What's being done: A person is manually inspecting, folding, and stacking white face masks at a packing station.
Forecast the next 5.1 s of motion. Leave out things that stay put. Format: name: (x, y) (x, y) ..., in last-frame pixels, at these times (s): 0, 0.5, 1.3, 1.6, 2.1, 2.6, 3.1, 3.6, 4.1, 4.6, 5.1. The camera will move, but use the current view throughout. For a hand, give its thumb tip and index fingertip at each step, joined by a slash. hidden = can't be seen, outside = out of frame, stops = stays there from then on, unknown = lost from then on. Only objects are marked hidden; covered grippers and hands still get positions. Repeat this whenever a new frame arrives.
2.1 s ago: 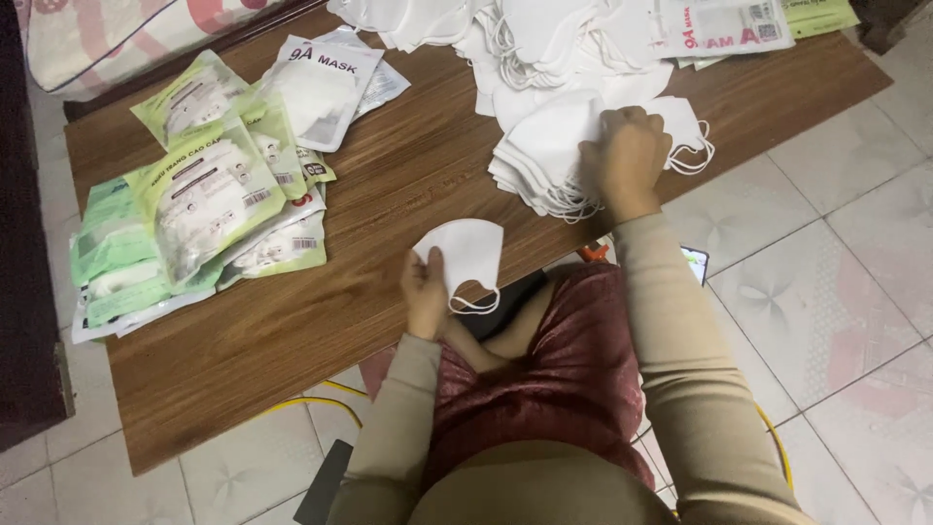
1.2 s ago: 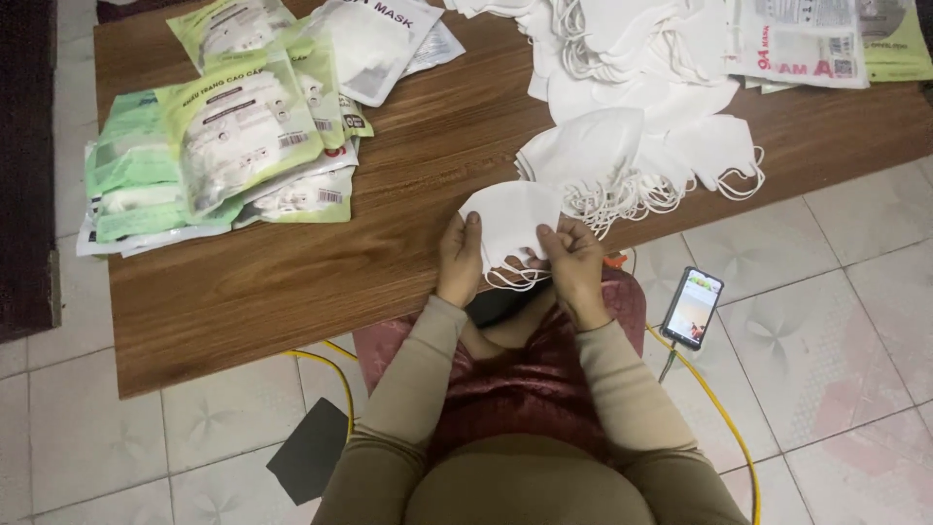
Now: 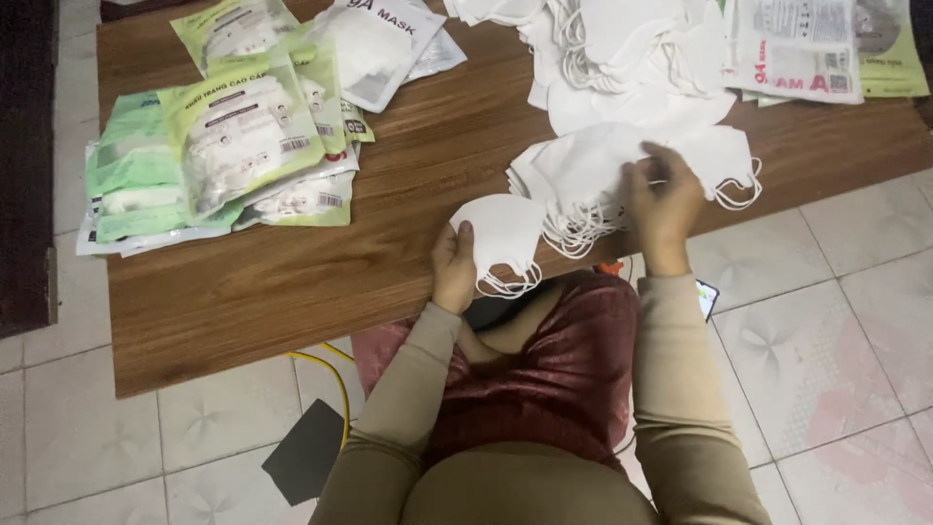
stack of white face masks: (500, 233) (486, 234) (503, 236) (501, 235) (498, 235) (498, 237) (494, 252) (503, 242) (497, 248) (501, 241) (499, 236)
white face mask: (601, 160) (546, 222) (508, 231) hidden hidden hidden hidden hidden hidden hidden hidden
white face mask: hidden hidden hidden hidden (572, 168) (592, 153) (506, 231) (512, 229) (525, 227) hidden hidden
left hand: (464, 223)/(474, 215) (459, 228)/(469, 218) (457, 227)/(475, 220) (460, 227)/(476, 225) (460, 232)/(473, 229) (463, 231)/(476, 226) (458, 233)/(468, 225) (448, 231)/(469, 222) (457, 230)/(470, 220) (458, 236)/(465, 232) (464, 236)/(473, 226)
right hand: (626, 170)/(641, 150) (564, 233)/(563, 237) (538, 234)/(535, 235) (571, 210)/(574, 205) (593, 182)/(605, 163) (621, 178)/(656, 147) (556, 231)/(553, 219) (557, 232)/(558, 228) (574, 239)/(577, 228) (555, 220)/(558, 211) (585, 189)/(585, 188)

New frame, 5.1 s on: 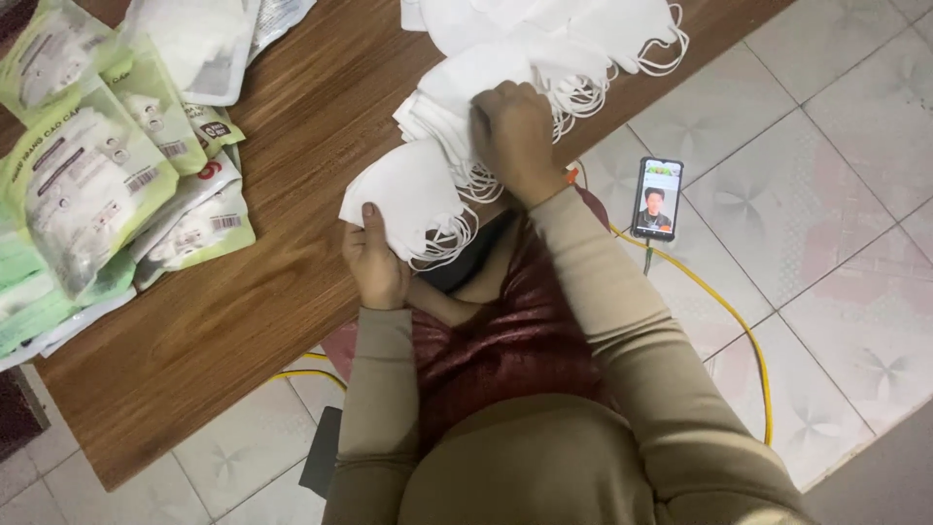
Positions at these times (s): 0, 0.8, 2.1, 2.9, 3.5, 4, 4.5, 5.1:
stack of white face masks: (408, 197) (393, 198) (377, 196) (374, 201) (380, 197) (382, 199) (379, 195) (377, 193)
white face mask: (472, 79) (404, 185) hidden hidden hidden hidden hidden hidden
white face mask: hidden hidden hidden hidden hidden (464, 99) (391, 182) hidden
left hand: (367, 211)/(376, 196) (371, 204)/(372, 200) (361, 207)/(353, 202) (360, 207)/(349, 202) (356, 207)/(339, 203) (360, 210)/(340, 203) (363, 207)/(353, 206) (354, 207)/(335, 201)
right hand: (478, 112)/(478, 109) (398, 241)/(400, 226) (397, 233)/(393, 221) (422, 194)/(414, 174) (439, 165)/(435, 152) (469, 136)/(464, 123) (388, 236)/(388, 229) (452, 146)/(450, 140)

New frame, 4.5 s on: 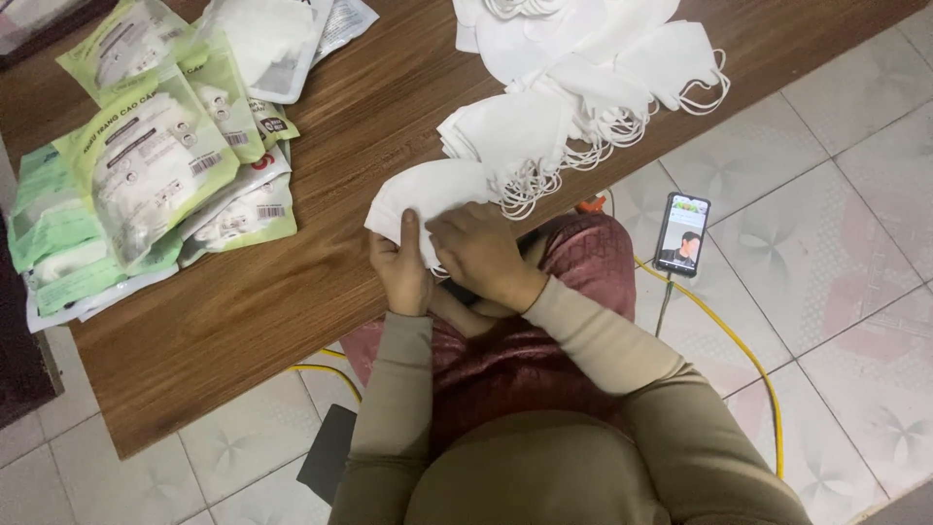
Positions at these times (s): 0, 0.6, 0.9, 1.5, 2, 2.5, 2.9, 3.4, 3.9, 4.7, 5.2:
stack of white face masks: (427, 201) (425, 199) (418, 204) (400, 203) (407, 205) (430, 218) (435, 241) (418, 202) (444, 203) (450, 199) (461, 193)
fanned pile of white face masks: (507, 136) (507, 136) (507, 136) (497, 132) (524, 46) (585, 83) stops
white face mask: hidden (515, 120) (462, 155) hidden hidden hidden hidden hidden hidden hidden hidden
left hand: (410, 210)/(400, 209) (402, 210)/(384, 202) (405, 207)/(391, 200) (376, 213)/(360, 211) (383, 219)/(374, 204) (406, 219)/(343, 199) (406, 228)/(403, 212) (428, 246)/(393, 199) (450, 224)/(414, 180) (456, 230)/(429, 167) (456, 212)/(454, 189)
right hand: (433, 240)/(433, 234) (500, 162)/(498, 157) (469, 196)/(461, 177) (476, 197)/(477, 131) (525, 81)/(536, 30) (460, 229)/(466, 162) (460, 252)/(443, 186) (452, 226)/(456, 182) (456, 230)/(470, 179) (465, 212)/(468, 181) (466, 217)/(474, 170)

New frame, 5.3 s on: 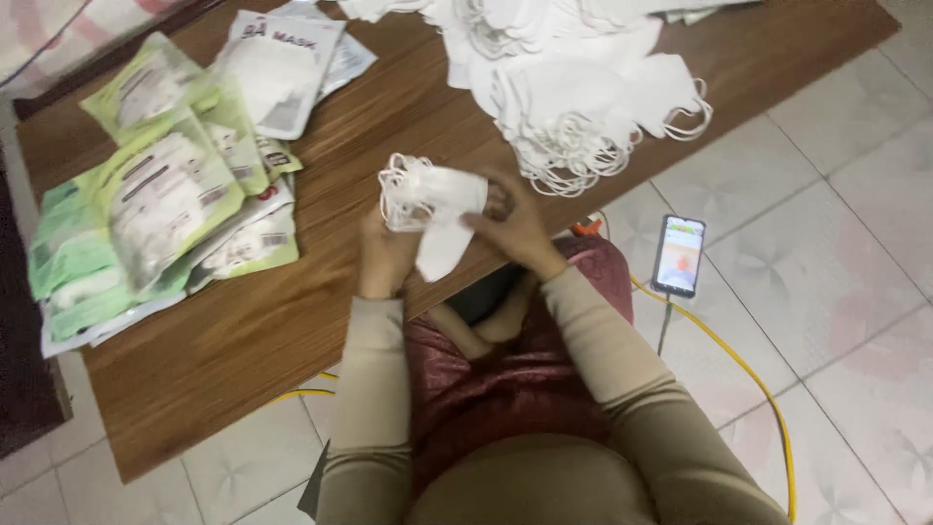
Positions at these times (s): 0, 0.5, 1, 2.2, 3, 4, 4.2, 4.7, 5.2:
right hand: (453, 226)/(473, 171) (477, 215)/(475, 191) (476, 217)/(475, 193) (481, 210)/(486, 165) (478, 215)/(472, 197) (475, 223)/(474, 197) (476, 219)/(482, 175) (480, 215)/(477, 189) (468, 227)/(469, 196)

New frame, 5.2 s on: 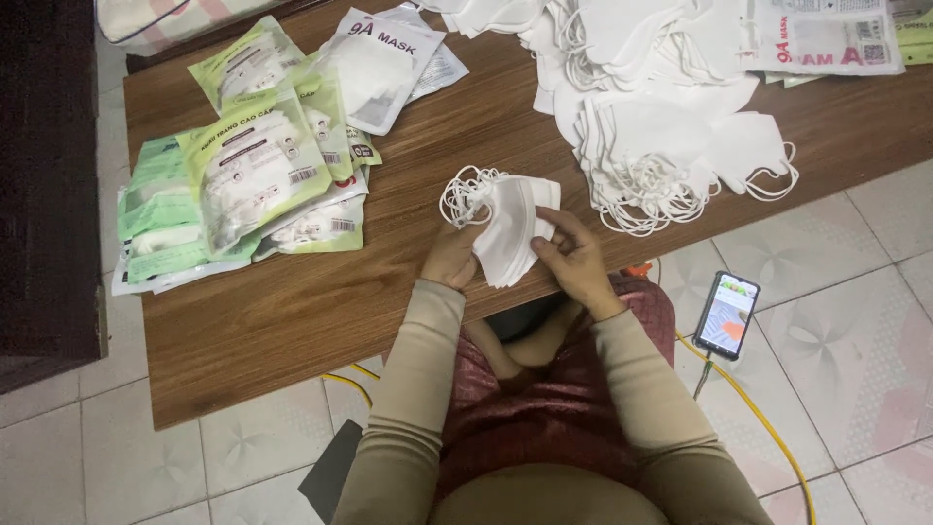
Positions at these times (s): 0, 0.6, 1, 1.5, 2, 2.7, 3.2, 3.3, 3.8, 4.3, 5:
stack of white face masks: (510, 223) (511, 222) (511, 221) (512, 221) (511, 222) (515, 224) (518, 228) (518, 228) (516, 228) (521, 224) (499, 205)
left hand: (486, 214)/(485, 201) (486, 214)/(486, 202) (487, 214)/(486, 202) (486, 213)/(485, 201) (490, 214)/(490, 202) (491, 212)/(489, 200) (498, 223)/(495, 205) (499, 224)/(495, 207) (496, 218)/(494, 207) (505, 229)/(502, 212) (482, 219)/(484, 198)
right hand: (531, 242)/(537, 212) (533, 239)/(528, 218) (526, 247)/(528, 222) (529, 241)/(529, 221) (526, 245)/(560, 184) (532, 239)/(532, 217) (552, 223)/(545, 221) (552, 223)/(546, 224) (534, 241)/(543, 217) (541, 227)/(586, 169) (760, 110)/(764, 92)

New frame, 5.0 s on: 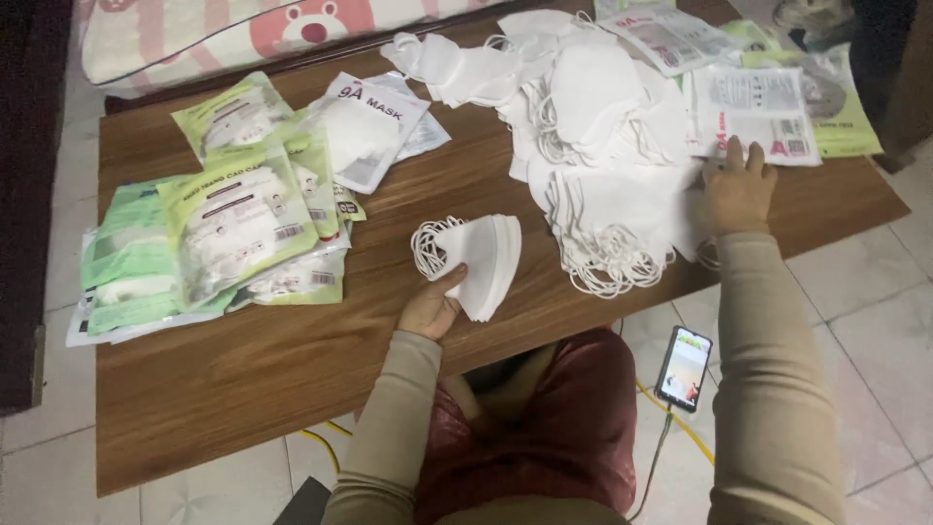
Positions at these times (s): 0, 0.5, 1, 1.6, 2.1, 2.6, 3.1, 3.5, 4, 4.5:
stack of white face masks: (478, 261) (482, 264) (417, 357) (530, 296) (536, 297) (495, 299) (491, 293) (498, 326) hidden hidden
red-lettered 9A mask bag: (752, 114) (773, 64) (436, 260) (418, 253) (415, 257) (428, 275) (473, 283) (497, 337) (360, 158) (294, 112)
left hand: (462, 273)/(463, 253) (462, 276)/(465, 257) (409, 340)/(408, 288) (471, 334)/(447, 276) (466, 297)/(467, 286) (462, 289)/(465, 286) (510, 344)/(515, 317) (437, 335)/(394, 294) (325, 206)/(335, 169) (465, 244)/(448, 213)
right hand: (707, 189)/(710, 173) (770, 136)/(797, 100) (498, 310)/(489, 306) (532, 316)/(547, 297) (543, 316)/(542, 301) (506, 312)/(519, 315) (496, 312)/(508, 297) (511, 315)/(517, 293) (551, 318)/(550, 294) (661, 221)/(675, 211)

